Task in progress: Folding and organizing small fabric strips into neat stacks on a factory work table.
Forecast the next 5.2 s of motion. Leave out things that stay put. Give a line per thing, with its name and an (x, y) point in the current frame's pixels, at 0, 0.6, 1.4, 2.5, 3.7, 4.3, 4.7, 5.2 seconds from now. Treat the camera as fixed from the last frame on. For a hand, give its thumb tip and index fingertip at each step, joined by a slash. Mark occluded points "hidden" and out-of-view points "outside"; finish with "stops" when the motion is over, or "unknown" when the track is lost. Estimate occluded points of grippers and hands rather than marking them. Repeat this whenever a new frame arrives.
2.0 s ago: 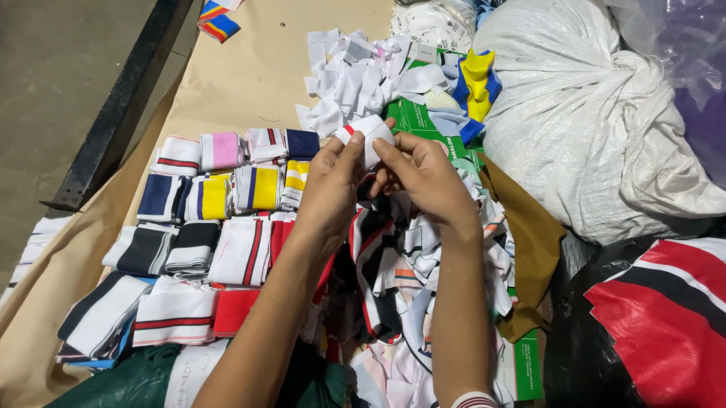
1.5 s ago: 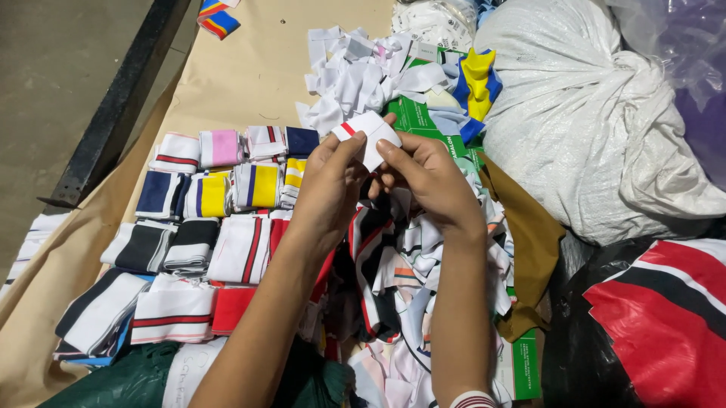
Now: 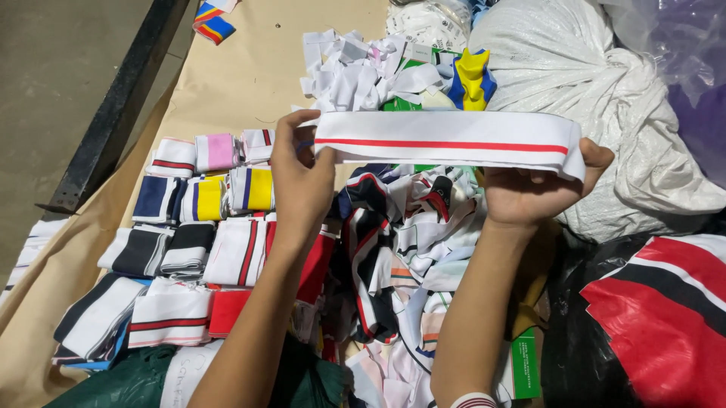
white fabric strip with red stripe: (445, 138) (409, 127) (419, 161) (361, 136) (407, 122) (349, 152) (369, 151) (383, 166)
left hand: (328, 145)/(315, 113) (291, 141)/(295, 104) (357, 117)/(441, 178) (359, 137)/(380, 102) (359, 139)/(423, 190) (303, 116)/(328, 81) (381, 148)/(398, 109) (356, 153)/(382, 107)
right hand: (575, 139)/(551, 161) (533, 125)/(521, 140) (458, 159)/(436, 132) (372, 141)/(355, 151) (428, 116)/(398, 119) (392, 147)/(380, 168) (383, 137)/(375, 169) (378, 130)/(374, 161)

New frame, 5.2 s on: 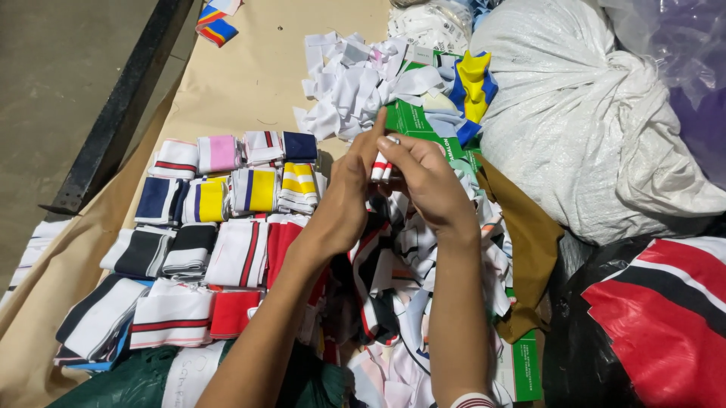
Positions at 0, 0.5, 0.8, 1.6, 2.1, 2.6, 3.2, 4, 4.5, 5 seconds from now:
white fabric strip with red stripe: (382, 165) (375, 144) (351, 139) (334, 196) (349, 184) (339, 187) (350, 182) hidden hidden hidden
black fabric strip with red and white edge: (369, 270) (369, 270) (369, 270) (369, 270) (369, 270) (369, 270) (369, 270) (369, 270) (357, 298) (385, 272)
navy and pale blue fabric strip: hidden hidden hidden hidden hidden hidden hidden (364, 185) (364, 185) (380, 189)
heap of loose mixed fabric strips: (417, 283) (417, 283) (417, 283) (417, 283) (417, 283) (417, 283) (417, 283) (417, 283) (429, 271) (426, 283)
left hand: (355, 152)/(382, 106) (361, 136)/(360, 132) (340, 132)/(340, 128) (288, 184)/(293, 165) (293, 197)/(300, 186) (282, 197)/(300, 175) (278, 202)/(299, 174) (328, 205)/(322, 169) (343, 192)/(330, 170) (350, 191)/(336, 170)
right hand: (378, 130)/(374, 160) (393, 135)/(398, 163) (363, 136)/(365, 141) (338, 190)/(330, 183) (341, 187)/(345, 184) (339, 172)/(340, 177) (341, 187)/(350, 183) (382, 209)/(386, 210) (353, 251)/(355, 239) (429, 225)/(419, 206)

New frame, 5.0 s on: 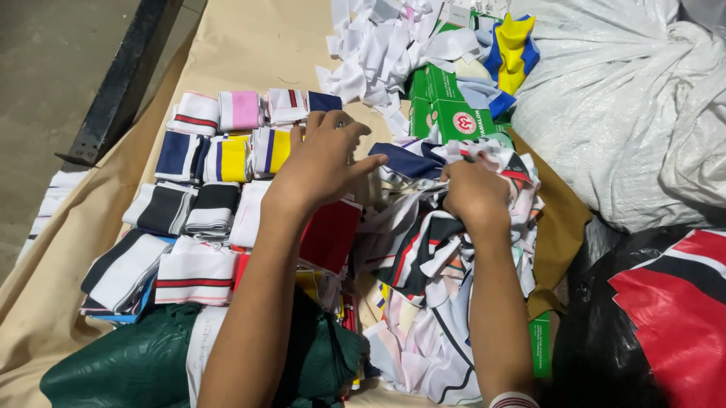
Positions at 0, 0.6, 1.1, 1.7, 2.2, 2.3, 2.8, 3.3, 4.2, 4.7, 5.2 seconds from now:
white fabric strip with red stripe: hidden hidden (439, 161) hidden hidden hidden hidden (366, 212) (366, 117) (372, 107) (371, 116)
black fabric strip with red and white edge: (417, 247) (389, 250) (409, 205) (396, 187) (432, 196) stops
navy and pale blue fabric strip: (406, 161) (390, 161) (419, 160) (454, 159) stops
heap of loose mixed fabric strips: (456, 261) (460, 262) (453, 261) (477, 249) (440, 270) stops
left hand: (381, 160)/(366, 136) (388, 153)/(375, 137) (391, 152)/(379, 137) (388, 150)/(376, 139) (392, 139)/(379, 129) (391, 138)/(377, 127) (371, 142)/(357, 147) (318, 192)/(328, 177) (371, 109)/(360, 109) (366, 111)/(367, 96) (389, 122)/(380, 110)
right hand: (455, 202)/(444, 181) (403, 215)/(402, 201) (431, 174)/(442, 158) (411, 196)/(410, 191) (375, 223)/(373, 219) (371, 220)/(372, 216) (360, 213)/(361, 219) (334, 210)/(337, 220) (374, 125)/(380, 63) (368, 121)/(391, 76) (384, 120)/(389, 99)

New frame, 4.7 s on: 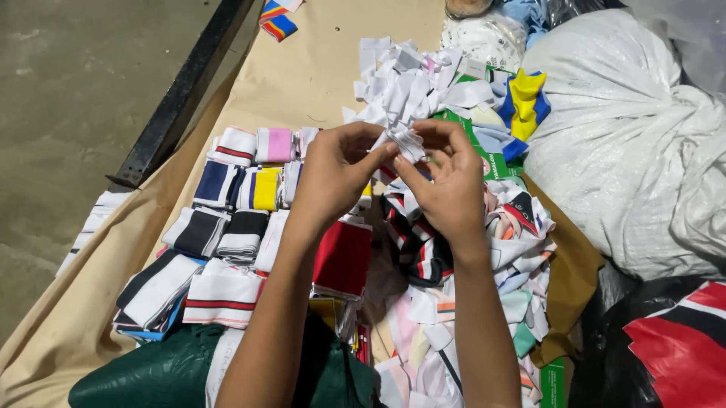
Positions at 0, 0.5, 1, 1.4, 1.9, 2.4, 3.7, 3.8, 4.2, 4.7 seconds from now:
white fabric strip with red stripe: (399, 145) (398, 154) (392, 155) (340, 172) (276, 194) (254, 195) (265, 185) stops
black fabric strip with red and white edge: (419, 243) (419, 243) (419, 243) (419, 243) hidden hidden hidden hidden (420, 247) (436, 229)
left hand: (395, 149)/(396, 136) (417, 161)/(408, 149) (397, 153)/(389, 138) (468, 179)/(462, 154) (512, 220)/(512, 203) (485, 208)/(483, 204) (492, 203)/(472, 200) (485, 197)/(460, 197) (355, 103)/(372, 112) (426, 208)/(410, 168)
right hand: (396, 157)/(418, 120) (411, 157)/(416, 140) (408, 161)/(411, 134) (407, 179)/(396, 155) (280, 187)/(271, 186) (250, 186)/(242, 189) (330, 179)/(320, 164) (353, 186)/(345, 167) (392, 231)/(381, 196) (425, 186)/(423, 166)

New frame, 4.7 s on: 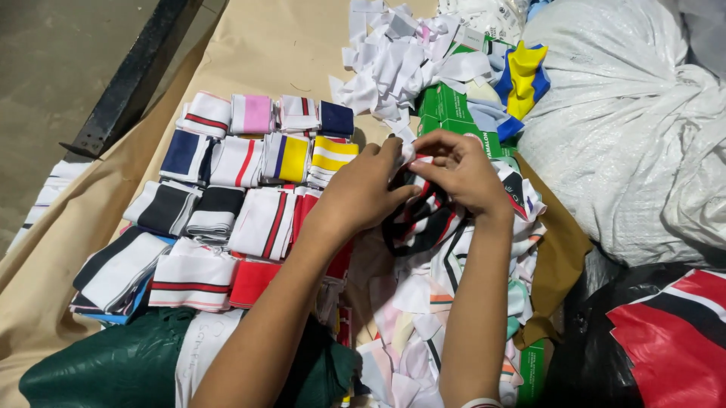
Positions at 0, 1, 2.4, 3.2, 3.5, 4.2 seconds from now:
navy and pale blue fabric strip: (433, 177) (422, 171) (421, 163) (410, 154) (418, 135) (464, 152)
left hand: (412, 193)/(397, 148) (422, 174)/(410, 156) (392, 127)/(409, 128) (398, 139)/(397, 136) (384, 136)/(382, 114) (439, 146)/(435, 143)
right hand: (413, 168)/(412, 147) (432, 167)/(427, 156) (437, 151)/(420, 133) (404, 189)/(404, 152) (431, 157)/(432, 149) (451, 121)/(461, 147)

